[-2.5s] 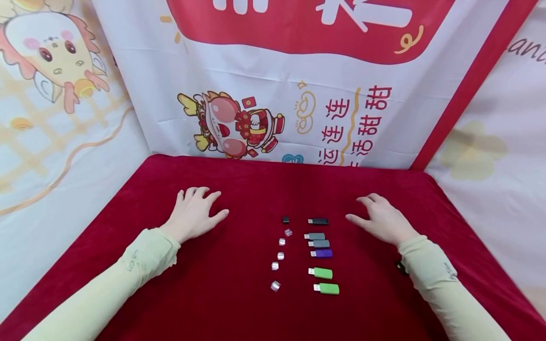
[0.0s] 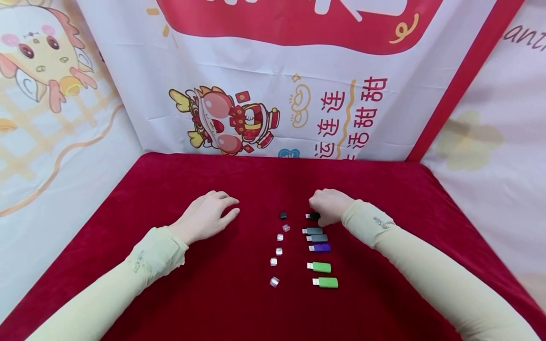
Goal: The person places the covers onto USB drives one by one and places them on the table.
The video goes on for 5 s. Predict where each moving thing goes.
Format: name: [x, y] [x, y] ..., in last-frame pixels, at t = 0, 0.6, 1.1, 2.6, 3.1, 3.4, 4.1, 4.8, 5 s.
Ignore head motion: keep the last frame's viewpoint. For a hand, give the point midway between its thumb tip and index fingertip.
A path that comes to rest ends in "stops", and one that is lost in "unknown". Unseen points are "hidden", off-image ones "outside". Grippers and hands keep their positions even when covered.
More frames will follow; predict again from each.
black USB drive: [314, 217] [315, 214] [317, 205] [320, 205] [320, 205] [321, 204] [320, 203] [315, 201] [313, 202]
black USB cap: [283, 216] [283, 216] [283, 216] [283, 215] [284, 215] [285, 216] [282, 208] [276, 198] [274, 196]
left hand: [234, 208] [241, 208] [257, 204] [278, 217] [281, 219] [281, 219] [280, 212] [274, 202] [273, 200]
right hand: [314, 218] [316, 217] [318, 212] [317, 212] [317, 212] [318, 211] [316, 210] [311, 207] [310, 208]

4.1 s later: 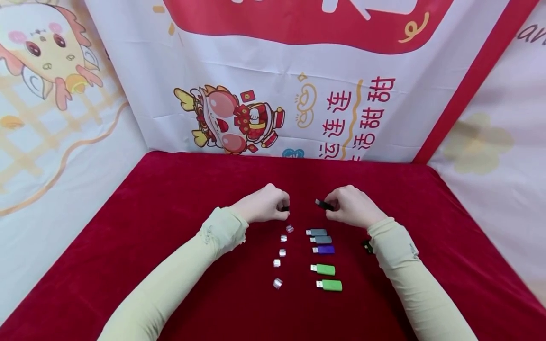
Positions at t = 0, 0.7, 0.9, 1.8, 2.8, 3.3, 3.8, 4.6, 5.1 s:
black USB drive: [324, 205] [320, 202] [318, 204] [311, 206] [307, 212] [308, 212] [307, 210] [304, 205] [304, 204]
black USB cap: [286, 208] [280, 198] [279, 197] [293, 203] [292, 209] [293, 209] [295, 207] [293, 204] [292, 203]
left hand: [284, 213] [278, 203] [277, 201] [291, 207] [289, 213] [290, 213] [290, 211] stops
right hand: [321, 211] [316, 208] [315, 210] [309, 211] [304, 216] [305, 215] [302, 213] [302, 208] [302, 207]

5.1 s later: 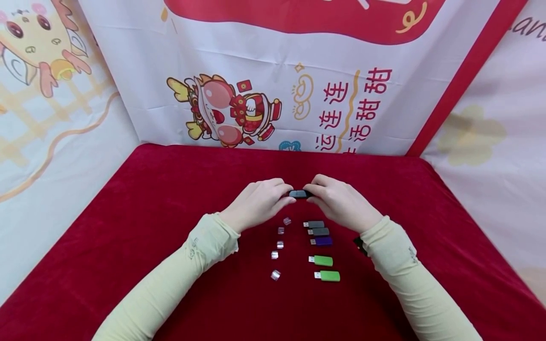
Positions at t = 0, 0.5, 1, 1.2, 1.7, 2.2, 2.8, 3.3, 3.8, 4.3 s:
black USB drive: [305, 194] [304, 195] [303, 196] [303, 197] [305, 197] [309, 201] [312, 211] stops
black USB cap: [293, 193] [293, 194] [293, 195] [293, 196] [293, 198] [299, 202] [304, 212] stops
left hand: [288, 199] [289, 199] [289, 201] [289, 202] [287, 203] [282, 202] [283, 206] [283, 208] stops
right hand: [302, 198] [301, 198] [301, 198] [301, 200] [301, 200] [308, 203] [311, 213] [308, 211] [312, 216] [311, 222]

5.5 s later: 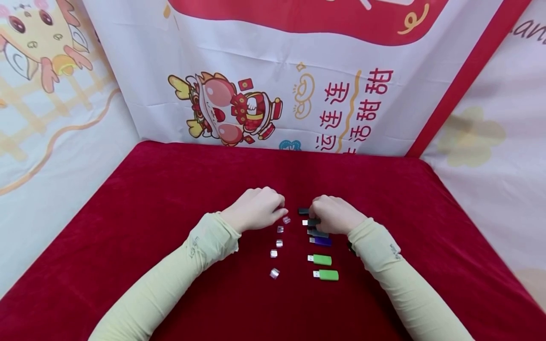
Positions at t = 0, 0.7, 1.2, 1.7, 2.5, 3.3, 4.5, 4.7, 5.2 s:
gray USB drive: [311, 223] [313, 219] [317, 207] [317, 204] [319, 202] [320, 203] [318, 204] stops
clear USB cap: [287, 220] [287, 220] [287, 220] [287, 220] [287, 220] [290, 221] [286, 204] [285, 200] [288, 197]
left hand: [280, 213] [280, 216] [280, 221] [279, 218] [280, 218] [286, 220] [286, 211] [284, 206] [287, 199]
right hand: [310, 224] [310, 224] [313, 214] [314, 212] [315, 209] [316, 209] [315, 210] [314, 210] [311, 209]

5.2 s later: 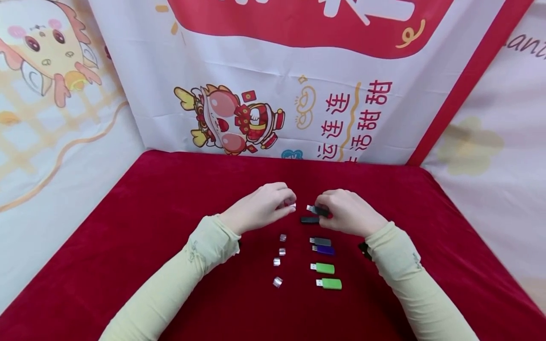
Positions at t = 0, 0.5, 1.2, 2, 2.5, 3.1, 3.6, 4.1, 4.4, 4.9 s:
right hand: [314, 217] [311, 217] [310, 215] [307, 215] [305, 216] [307, 212] stops

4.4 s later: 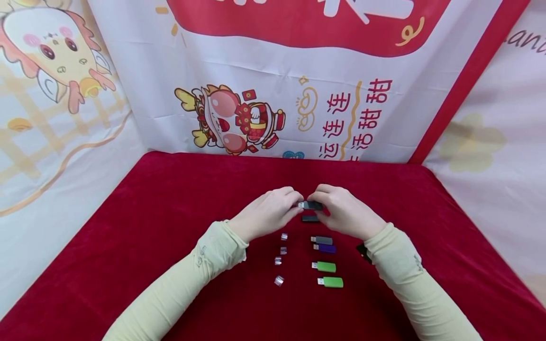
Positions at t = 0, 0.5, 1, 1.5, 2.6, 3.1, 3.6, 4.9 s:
gray USB drive: [311, 205] [311, 204] [308, 203] [307, 205] [312, 208] [314, 224] [313, 227] [314, 229]
clear USB cap: [300, 205] [300, 203] [300, 203] [300, 204] [303, 210] [306, 225] stops
left hand: [298, 208] [298, 207] [298, 207] [297, 209] [293, 214] [290, 216] [291, 219] [287, 222]
right hand: [307, 210] [304, 208] [304, 206] [304, 208] [308, 213] [311, 227] [311, 230] [319, 231]

